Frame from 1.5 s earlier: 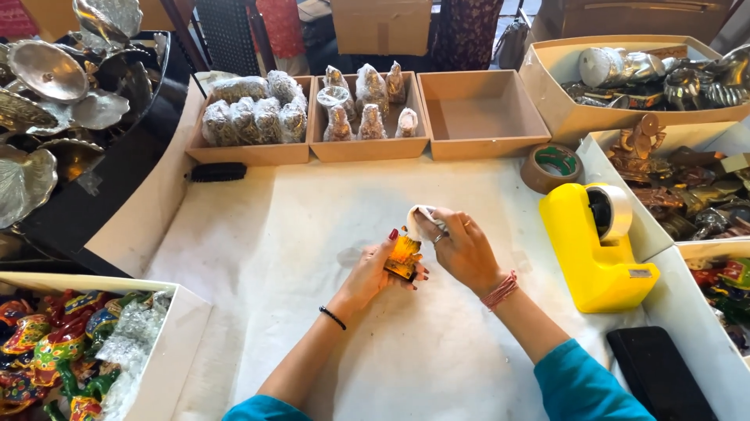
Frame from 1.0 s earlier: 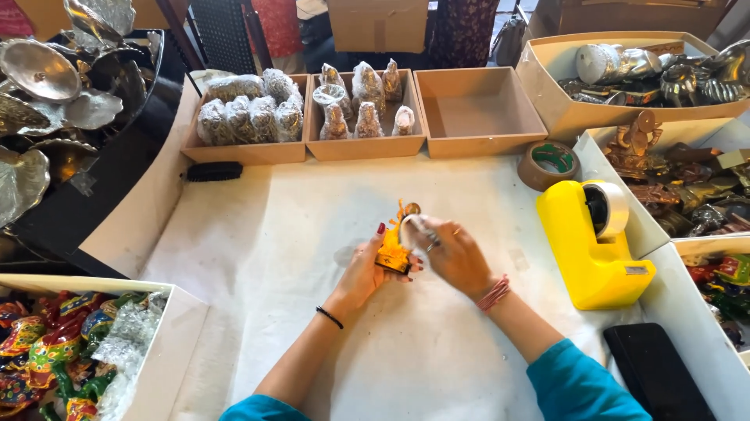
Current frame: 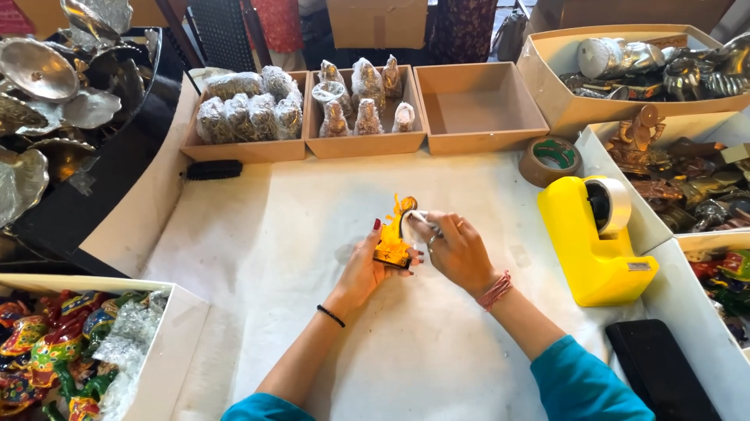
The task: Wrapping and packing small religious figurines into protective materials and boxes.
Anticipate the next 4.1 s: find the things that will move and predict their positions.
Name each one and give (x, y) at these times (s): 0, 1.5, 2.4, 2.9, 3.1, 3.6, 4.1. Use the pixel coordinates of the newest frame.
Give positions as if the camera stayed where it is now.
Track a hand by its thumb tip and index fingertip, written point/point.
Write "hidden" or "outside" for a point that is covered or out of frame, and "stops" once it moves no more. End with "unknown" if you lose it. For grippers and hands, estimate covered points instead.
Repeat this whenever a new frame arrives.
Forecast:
small bronze deity figurine: (395, 237) (386, 223) (395, 240) (395, 239) (399, 245) (395, 241) (400, 248)
small white wiping cloth: (414, 225) (390, 253) (408, 232) (408, 234) (421, 219) (410, 226) (422, 223)
left hand: (377, 223)/(408, 241) (365, 219)/(396, 223) (375, 224)/(402, 232) (381, 227)/(403, 242) (379, 227)/(408, 234) (378, 225)/(400, 241) (382, 230)/(409, 236)
right hand: (424, 243)/(410, 218) (403, 260)/(383, 242) (416, 240)/(402, 225) (425, 239)/(403, 221) (436, 230)/(413, 211) (422, 237)/(408, 215) (438, 231)/(415, 212)

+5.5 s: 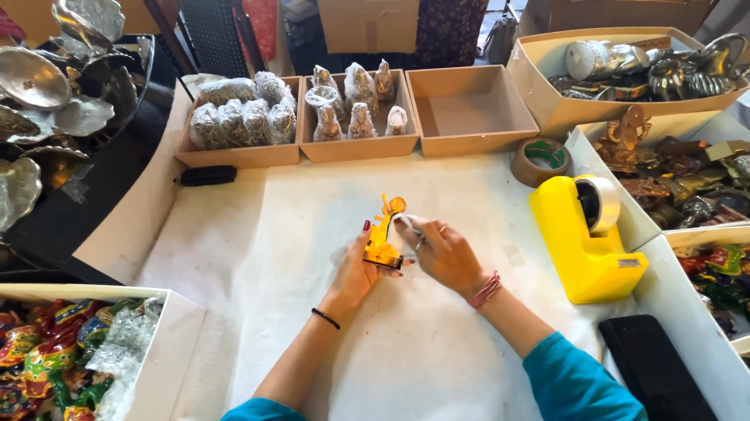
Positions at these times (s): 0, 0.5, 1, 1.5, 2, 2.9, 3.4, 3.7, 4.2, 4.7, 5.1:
small bronze deity figurine: (383, 239) (376, 227) (369, 228) (362, 233) (368, 239) stops
small white wiping cloth: (405, 228) (393, 243) (387, 255) (377, 272) (389, 257) (387, 253) (378, 268) (387, 260) (377, 267) (391, 252) (393, 256)
left hand: (365, 228)/(391, 232) (361, 225)/(384, 224) (357, 227)/(389, 217) (337, 229)/(373, 226) (346, 229)/(382, 229) (347, 231)/(381, 227) (348, 230)/(384, 227) (354, 230)/(388, 228) (346, 228)/(385, 225) stops
right hand: (421, 239)/(403, 217) (408, 254)/(389, 234) (394, 268)/(383, 256) (383, 283)/(373, 267) (397, 271)/(389, 257) (401, 268)/(388, 252) (387, 279)/(372, 267) (391, 273)/(380, 262) (391, 278)/(378, 270) (400, 265)/(390, 252) (403, 265)/(390, 252)

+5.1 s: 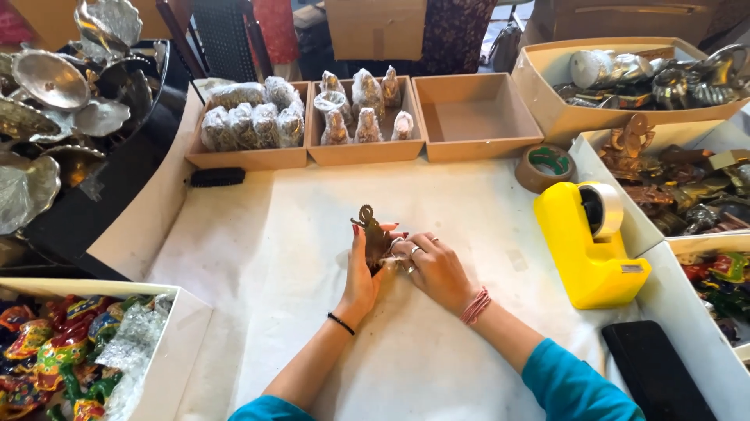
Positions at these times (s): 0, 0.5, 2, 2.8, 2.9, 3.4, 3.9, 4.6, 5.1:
small bronze deity figurine: (374, 237) (372, 236) (366, 238) (374, 228) (378, 234) (395, 252) (387, 246) (394, 254) (394, 256)
small white wiping cloth: (397, 255) (395, 256) (412, 231) (382, 254) (384, 245) (402, 238) (401, 251) (398, 242) (409, 241)
left hand: (353, 226)/(392, 226) (354, 226)/(391, 226) (342, 223)/(382, 223) (346, 221)/(393, 213) (354, 224)/(398, 217) (374, 231)/(406, 225) (366, 226)/(408, 238) (369, 228)/(400, 235) (376, 233)/(411, 243)
right hand: (407, 264)/(394, 251) (398, 270)/(391, 260) (421, 238)/(420, 225) (400, 265)/(379, 248) (403, 258)/(382, 238) (416, 254)/(402, 231) (410, 272)/(396, 240) (407, 261)/(391, 238) (414, 247)/(405, 228)

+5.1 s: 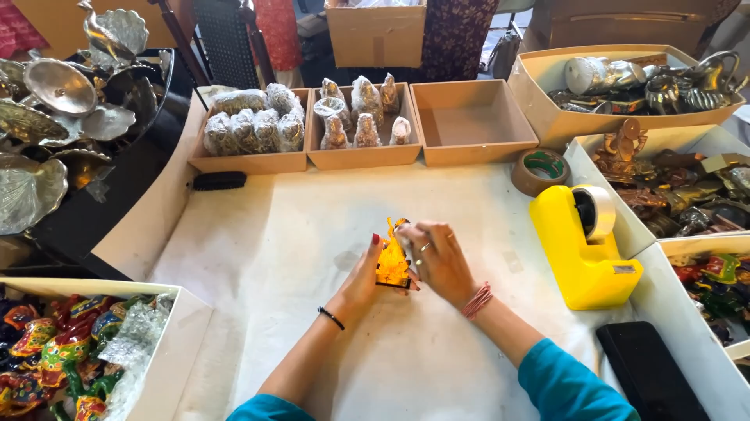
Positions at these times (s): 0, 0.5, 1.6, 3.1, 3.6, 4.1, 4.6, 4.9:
small bronze deity figurine: (393, 257) (389, 252) (374, 242) (379, 239) (365, 241) (375, 238) stops
small white wiping cloth: (407, 242) (421, 231) (394, 254) (386, 260) (386, 265) (398, 266) (400, 258) (394, 265)
left hand: (374, 234)/(409, 245) (365, 231)/(408, 240) (354, 228)/(393, 226) (360, 232)/(404, 234) (336, 227)/(383, 219) (361, 234)/(394, 225) (358, 231)/(395, 229) (356, 229)/(394, 226)
right hand: (412, 249)/(403, 229) (433, 239)/(420, 222) (400, 266)/(385, 247) (402, 274)/(379, 254) (397, 277)/(380, 264) (389, 267)/(390, 254) (394, 260)/(400, 251) (385, 266)/(391, 257)

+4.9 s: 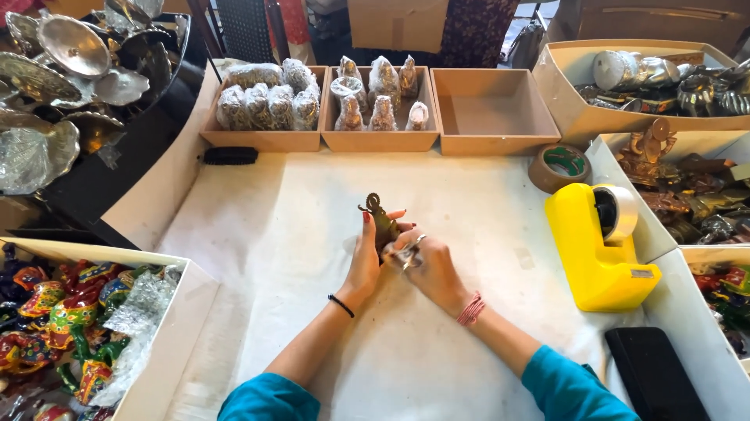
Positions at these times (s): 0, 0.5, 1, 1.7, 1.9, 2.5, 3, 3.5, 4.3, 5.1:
small bronze deity figurine: (382, 227) (374, 222) (371, 227) (391, 213) (387, 209) (388, 210) (393, 210) stops
small white wiping cloth: (402, 255) (395, 255) (398, 250) (435, 209) (400, 238) (407, 233) (404, 241) (398, 245) (396, 241) (426, 229)
left hand: (365, 216)/(403, 215) (351, 215)/(381, 208) (371, 217)/(382, 211) (389, 225)/(391, 218) (381, 222)/(386, 215) (382, 223)/(393, 215) (383, 221)/(395, 219) (380, 221)/(392, 221) (377, 218)/(389, 220) (397, 232)/(393, 217)
right hand: (393, 255)/(399, 246) (394, 262)/(393, 241) (394, 262)/(399, 238) (442, 220)/(443, 205) (410, 255)/(395, 232) (411, 250)/(404, 224) (412, 253)/(405, 238) (412, 261)/(411, 257) (399, 258)/(391, 245) (431, 223)/(425, 218)

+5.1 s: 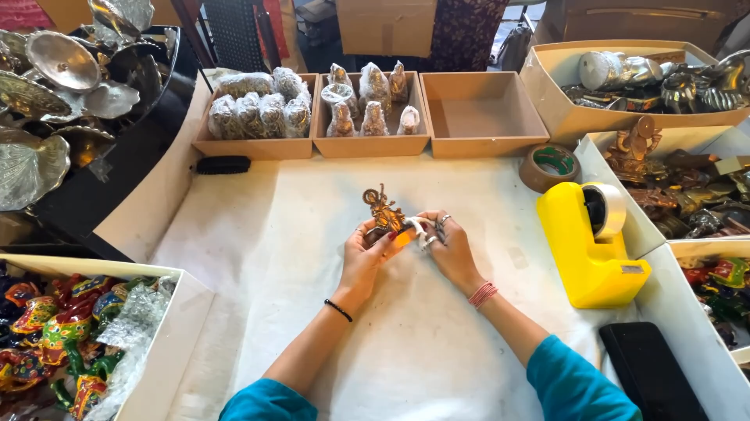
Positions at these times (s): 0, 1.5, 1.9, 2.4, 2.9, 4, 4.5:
small bronze deity figurine: (386, 219) (364, 223) (363, 225) (362, 220) (363, 217) (382, 215) (403, 233)
small white wiping cloth: (420, 232) (400, 224) (388, 226) (380, 231) (382, 231) (394, 233) (432, 203)
left hand: (391, 235)/(387, 220) (339, 216)/(372, 211) (352, 220)/(373, 217) (335, 214)/(364, 210) (335, 217)/(364, 210) (367, 224)/(382, 216) (414, 252)/(409, 230)
right hand: (425, 226)/(418, 220) (403, 250)/(395, 223) (395, 259)/(386, 230) (391, 269)/(375, 242) (390, 267)/(373, 241) (407, 252)/(386, 236) (447, 228)/(429, 208)

